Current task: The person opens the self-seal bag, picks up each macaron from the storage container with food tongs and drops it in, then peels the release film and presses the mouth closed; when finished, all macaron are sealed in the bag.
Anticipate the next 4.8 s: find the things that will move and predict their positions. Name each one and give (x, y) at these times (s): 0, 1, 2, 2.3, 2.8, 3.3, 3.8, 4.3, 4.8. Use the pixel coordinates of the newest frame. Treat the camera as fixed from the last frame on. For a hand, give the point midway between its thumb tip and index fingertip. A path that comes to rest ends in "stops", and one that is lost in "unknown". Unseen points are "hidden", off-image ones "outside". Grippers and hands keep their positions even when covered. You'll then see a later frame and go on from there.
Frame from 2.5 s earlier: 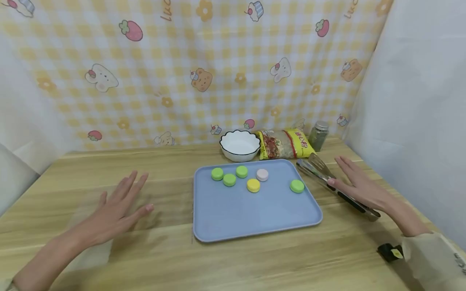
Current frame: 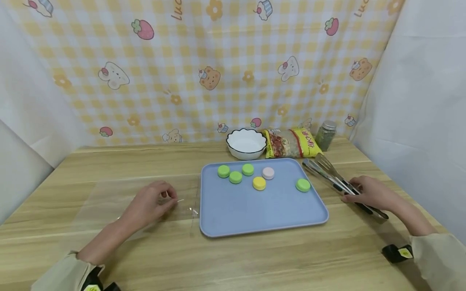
metal food tongs: (341, 184) (334, 169) (339, 182) (310, 173) (224, 179) (198, 185) (177, 187) (167, 192) (164, 192)
clear self-seal bag: (133, 210) (135, 206) (135, 206) (136, 206) (136, 204) (134, 200) (135, 196) (134, 202) (134, 201)
green macaron: (303, 185) (303, 185) (303, 177) (274, 169) (196, 183) (170, 191) hidden hidden hidden
left hand: (172, 202) (169, 194) (166, 188) (165, 188) (161, 186) (160, 184) (148, 181) (142, 178) (144, 177)
right hand: (342, 193) (348, 176) (353, 187) (327, 180) (236, 184) (209, 188) (189, 189) (176, 195) (176, 197)

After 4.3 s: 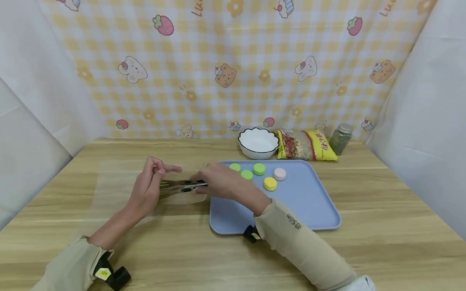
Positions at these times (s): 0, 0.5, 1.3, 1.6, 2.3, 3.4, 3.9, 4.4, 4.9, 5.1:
metal food tongs: (179, 187) (177, 187) (318, 168) (323, 174) (316, 176) (315, 177) (317, 173) (315, 171) (303, 171) (299, 173)
pink macaron: (280, 174) (280, 174) (280, 174) (280, 174) (280, 174) (280, 173) (282, 168) (278, 165) (263, 165) (259, 168)
right hand: (188, 190) (188, 192) (333, 177) (343, 180) (334, 181) (334, 183) (336, 178) (335, 176) (322, 175) (319, 178)

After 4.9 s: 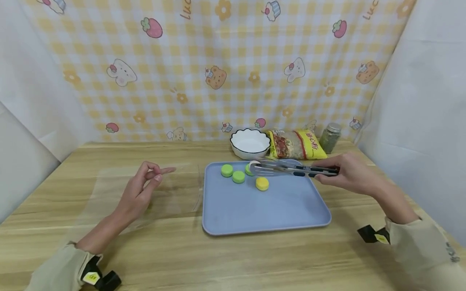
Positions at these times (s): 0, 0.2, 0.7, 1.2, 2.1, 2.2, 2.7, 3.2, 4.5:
metal food tongs: (293, 170) (289, 173) (271, 173) (253, 173) (217, 178) (213, 179) (195, 188) (182, 192) (195, 197)
pink macaron: (254, 166) (250, 169) (232, 173) (215, 174) (180, 183) (178, 185) (158, 196) hidden (136, 217)
right hand: (312, 174) (308, 176) (289, 175) (272, 175) (234, 179) (230, 180) (212, 186) (199, 191) (214, 198)

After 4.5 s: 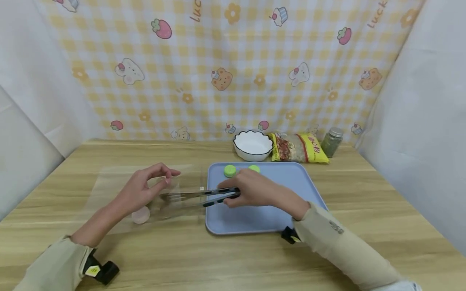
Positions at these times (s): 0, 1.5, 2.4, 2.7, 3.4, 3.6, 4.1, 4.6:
metal food tongs: (199, 196) (299, 176) (299, 179) (297, 174) (249, 174) (233, 180) (201, 184) (190, 181)
yellow macaron: (266, 187) (266, 187) (264, 182) (260, 175) (212, 176) (199, 186) (170, 187) (160, 187)
right hand: (218, 197) (318, 177) (317, 179) (315, 174) (265, 173) (248, 179) (216, 181) (204, 180)

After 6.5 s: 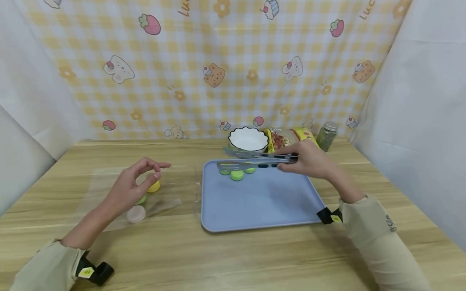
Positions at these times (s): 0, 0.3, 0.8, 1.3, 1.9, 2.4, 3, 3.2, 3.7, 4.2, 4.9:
metal food tongs: (258, 160) (273, 158) (279, 160) (280, 163) (279, 163) (282, 160) (279, 157) (273, 154) (233, 165) (206, 174) (196, 174)
green macaron: (250, 169) (250, 169) (250, 169) (250, 169) (249, 167) (251, 163) (246, 158) (239, 154) (199, 169) (174, 181) (168, 179)
right hand: (274, 162) (287, 159) (294, 160) (295, 163) (295, 163) (298, 160) (296, 157) (290, 155) (249, 163) (219, 172) (209, 172)

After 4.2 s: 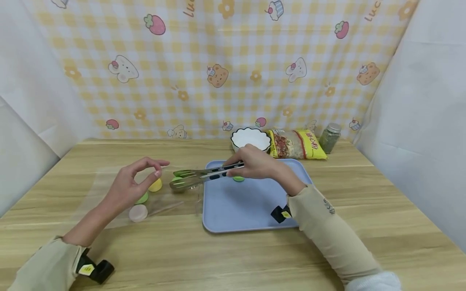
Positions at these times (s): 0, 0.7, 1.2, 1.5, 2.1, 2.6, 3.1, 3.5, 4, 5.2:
metal food tongs: (208, 175) (199, 174) (202, 175) (228, 169) (271, 161) (273, 165) (272, 166) (272, 168) (273, 166) (209, 175)
green macaron: (239, 178) (239, 178) (239, 178) (239, 178) (239, 178) (239, 178) (239, 178) (239, 174) (240, 172) (176, 181)
right hand: (222, 172) (212, 173) (216, 173) (242, 170) (286, 161) (288, 163) (287, 167) (286, 167) (288, 166) (223, 174)

